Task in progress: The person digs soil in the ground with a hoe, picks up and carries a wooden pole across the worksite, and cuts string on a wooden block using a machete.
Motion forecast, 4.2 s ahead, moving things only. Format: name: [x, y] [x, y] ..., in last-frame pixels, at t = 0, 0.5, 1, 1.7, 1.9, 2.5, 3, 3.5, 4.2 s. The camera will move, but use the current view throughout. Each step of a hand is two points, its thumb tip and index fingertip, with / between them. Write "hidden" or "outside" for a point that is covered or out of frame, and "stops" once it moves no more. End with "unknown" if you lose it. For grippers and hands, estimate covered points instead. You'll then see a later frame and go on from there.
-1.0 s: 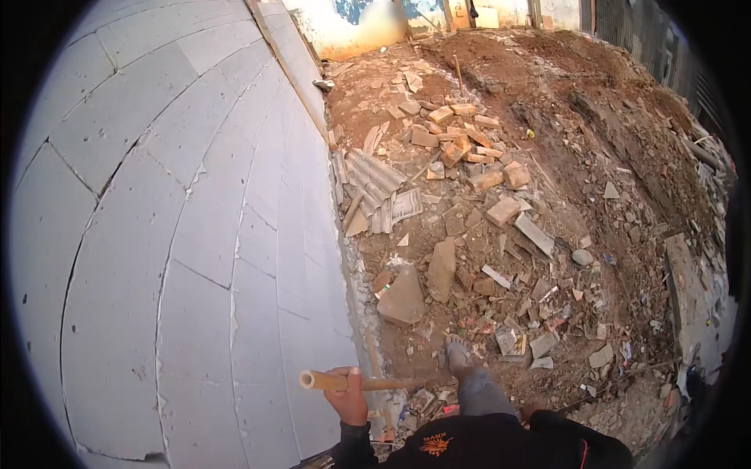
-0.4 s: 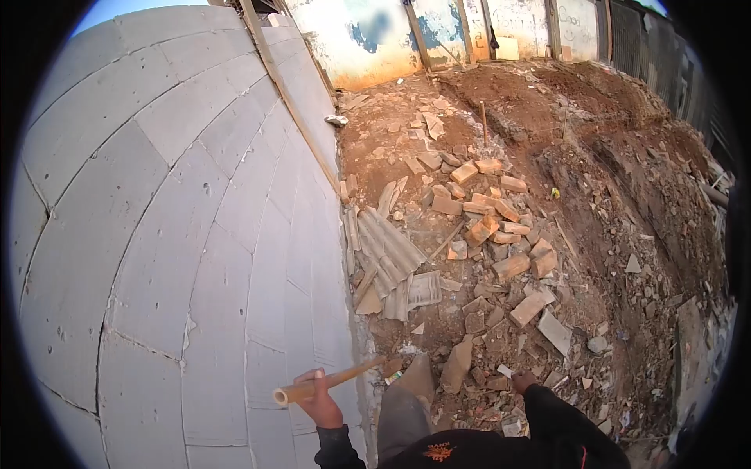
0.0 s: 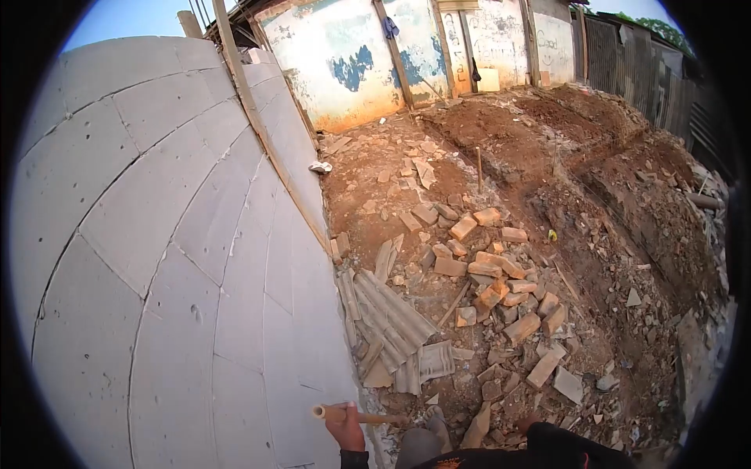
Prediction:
bamboo pole: [361, 417] [335, 321] [352, 226] [347, 140] [348, 136] [355, 98] [379, 91] [401, 82] [424, 73]
left hand: [351, 405]/[347, 408] [332, 309]/[329, 312] [350, 217]/[347, 219] [347, 137]/[344, 139] [350, 134]/[348, 135] [358, 97]/[357, 98] [383, 90]/[381, 90] [405, 82]/[404, 83] [427, 74]/[426, 74]
right hand: [515, 426]/[519, 426] [511, 394]/[511, 398] [489, 311]/[491, 315] [477, 214]/[480, 217] [449, 176]/[451, 181] [430, 138]/[432, 143] [448, 144]/[451, 146] [459, 103]/[460, 106] [472, 109]/[471, 111]

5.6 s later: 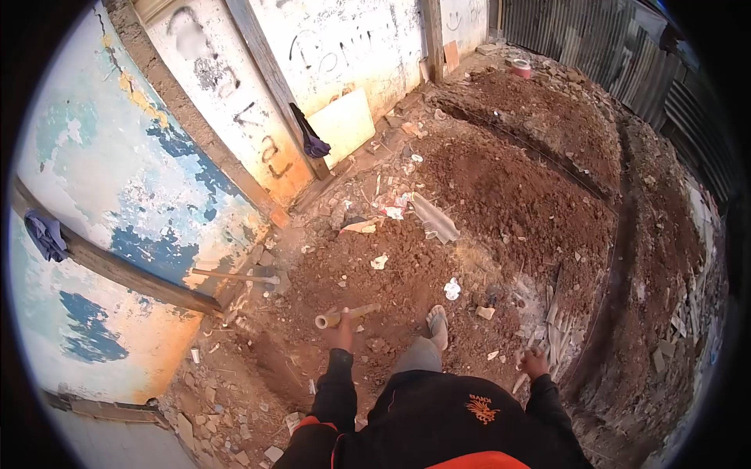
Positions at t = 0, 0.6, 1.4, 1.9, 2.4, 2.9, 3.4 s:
bamboo pole: [350, 314] [370, 214] [378, 157] [371, 156] [365, 159] [367, 171] [368, 161]
left hand: [345, 312]/[335, 310] [370, 209]/[363, 214] [384, 150]/[378, 156] [369, 156]/[363, 161] [362, 151]/[360, 159] [365, 151]/[366, 161] [373, 151]/[372, 159]
right hand: [525, 349]/[523, 353] [537, 283]/[540, 288] [511, 111]/[510, 114] [451, 121]/[454, 125] [390, 135]/[392, 136] [371, 152]/[374, 147] [368, 137]/[371, 137]

